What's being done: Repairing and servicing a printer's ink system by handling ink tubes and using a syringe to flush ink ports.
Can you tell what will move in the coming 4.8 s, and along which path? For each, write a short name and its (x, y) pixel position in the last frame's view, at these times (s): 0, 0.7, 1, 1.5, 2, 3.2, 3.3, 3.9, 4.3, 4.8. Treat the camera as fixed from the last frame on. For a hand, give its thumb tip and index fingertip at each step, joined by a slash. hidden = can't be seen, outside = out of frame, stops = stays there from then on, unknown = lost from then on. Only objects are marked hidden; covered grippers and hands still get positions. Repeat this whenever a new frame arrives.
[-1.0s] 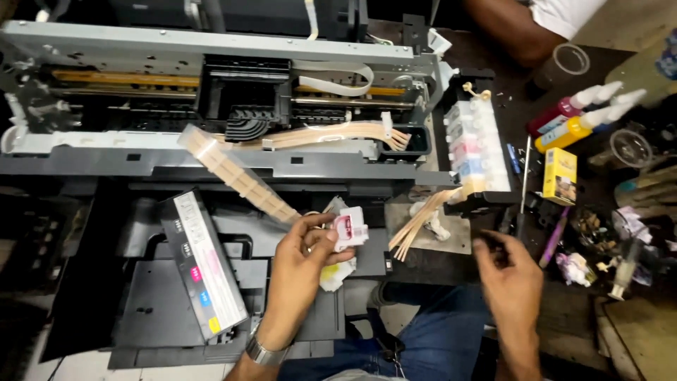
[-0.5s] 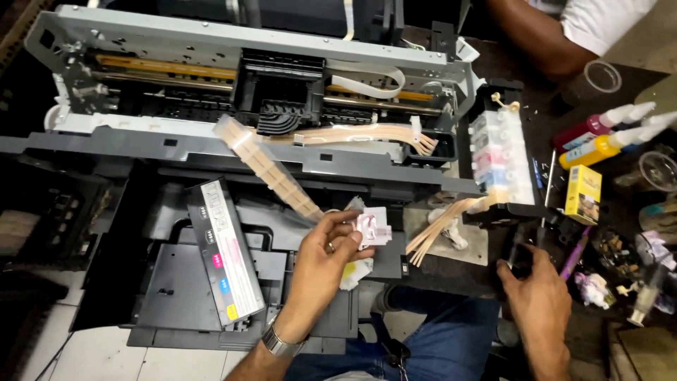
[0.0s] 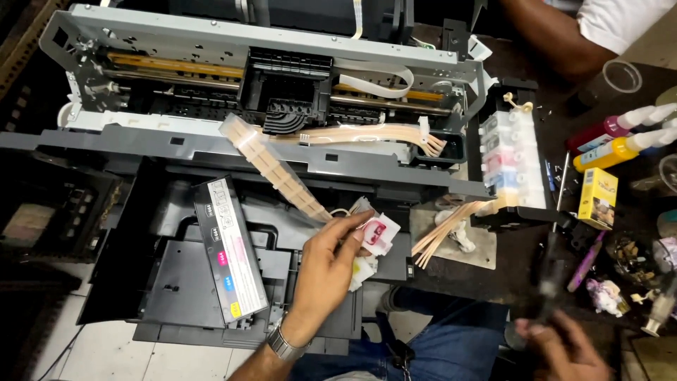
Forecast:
dark ink-stained syringe: (548, 282) (406, 285) (403, 284) (399, 282) (386, 280) (385, 276) stops
left hand: (360, 235)/(371, 213) (355, 230)/(370, 210) (355, 228)/(369, 208) (351, 239)/(375, 212) (340, 239)/(369, 211) (342, 240)/(371, 208) (340, 241)/(369, 208) (349, 226)/(367, 202) stops
right hand: (535, 327)/(545, 309) (422, 313)/(423, 288) (417, 313)/(419, 284) (416, 304)/(411, 282) (397, 304)/(394, 282) (401, 301)/(381, 291) (400, 298)/(394, 306) (402, 296)/(410, 300) stops

